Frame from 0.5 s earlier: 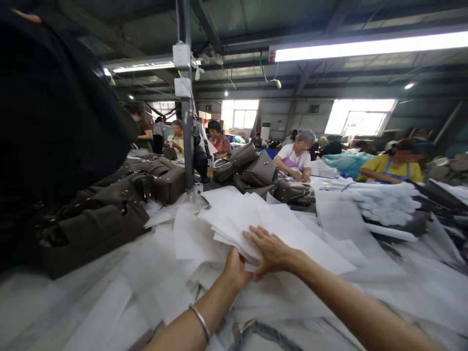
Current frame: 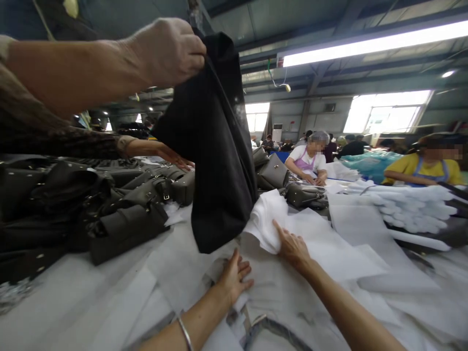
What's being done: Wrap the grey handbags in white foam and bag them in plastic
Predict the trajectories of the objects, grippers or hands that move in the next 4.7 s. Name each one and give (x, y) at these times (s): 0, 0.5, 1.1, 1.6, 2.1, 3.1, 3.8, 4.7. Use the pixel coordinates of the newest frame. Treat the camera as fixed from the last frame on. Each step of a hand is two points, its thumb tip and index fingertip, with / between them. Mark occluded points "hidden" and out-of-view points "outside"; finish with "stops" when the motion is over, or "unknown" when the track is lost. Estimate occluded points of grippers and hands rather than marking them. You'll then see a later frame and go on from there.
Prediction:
stack of white foam sheets: (300, 229) (315, 232) (341, 247) (344, 244) (362, 257) stops
coiled wrapped strap: hidden hidden hidden (245, 271) (249, 275) outside outside outside
left hand: (236, 251)/(243, 257) (225, 255)/(233, 260) (226, 256)/(234, 260) (225, 254)/(234, 257) (243, 264)/(237, 257) outside outside outside
right hand: (282, 247)/(274, 222) (321, 212)/(307, 198) (349, 263)/(339, 242) (346, 261)/(342, 241) (348, 224)/(348, 223) outside outside outside

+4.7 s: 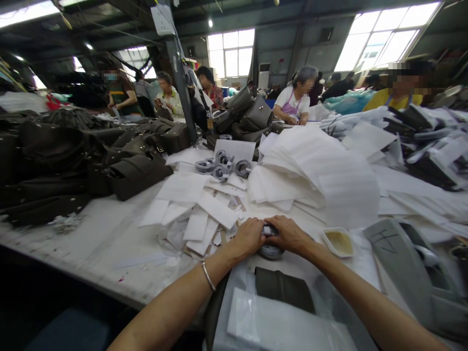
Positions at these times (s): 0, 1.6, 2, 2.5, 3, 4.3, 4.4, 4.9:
coiled wrapped strap: (271, 246) (262, 246) (261, 240) stops
narrow paper strip: hidden (233, 199) (264, 198) (260, 222) (264, 224) (250, 240) (246, 241) (260, 227)
narrow paper strip: hidden hidden (264, 191) (267, 198) (272, 209) (264, 203) hidden hidden
left hand: (264, 236)/(263, 227) (255, 227)/(259, 226) (258, 221)/(259, 216) (267, 228)/(267, 233) (268, 229)/(267, 234) (257, 225)/(253, 229) (255, 223)/(252, 230) (267, 233)/(264, 245)
right hand: (268, 238)/(264, 222) (232, 198)/(235, 194) (258, 200)/(261, 203) (265, 221)/(259, 219) (262, 225)/(257, 220) (269, 199)/(270, 189) (268, 200)/(268, 190) (264, 224)/(262, 228)

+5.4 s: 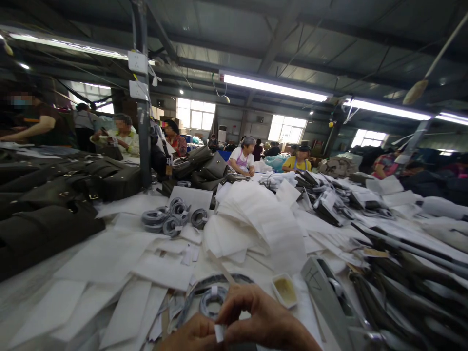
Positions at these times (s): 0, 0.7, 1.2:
narrow paper strip: (219, 331) (224, 318) (221, 279)
left hand: (227, 334)/outside (208, 297)/(209, 282) (208, 295)/(212, 285)
right hand: outside/(217, 328) (232, 321)/(234, 318) (227, 308)/(226, 312)

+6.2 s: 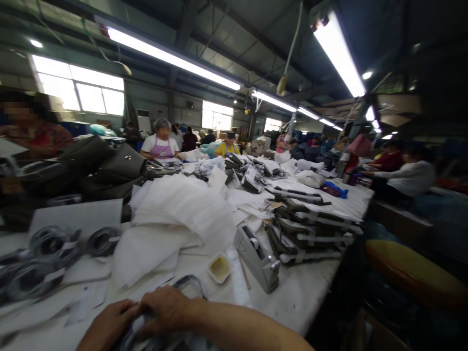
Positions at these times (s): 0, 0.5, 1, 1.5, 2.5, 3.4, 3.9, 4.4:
coiled wrapped strap: (143, 327) (152, 342) (152, 340) (151, 346) outside (144, 345) (146, 342) (144, 346)
left hand: (149, 301)/(138, 318) (148, 304)/(140, 317) (150, 303)/(144, 314) (136, 339)/(143, 319) (134, 336)/(136, 332) stops
right hand: (140, 339)/(141, 313) (151, 325)/(144, 319) (147, 327)/(147, 321) (142, 332)/(145, 317) (151, 321)/(144, 323) (272, 257)/(272, 262) (286, 268)/(284, 273) unknown

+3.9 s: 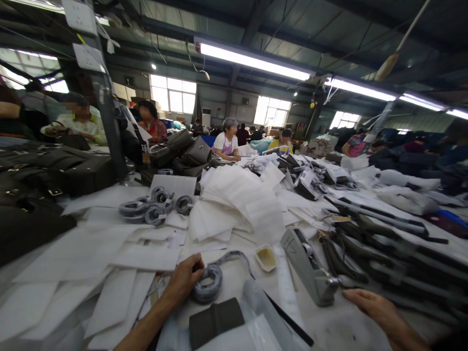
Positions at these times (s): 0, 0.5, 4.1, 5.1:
coiled wrapped strap: (208, 283) (206, 284) (196, 266) (206, 276)

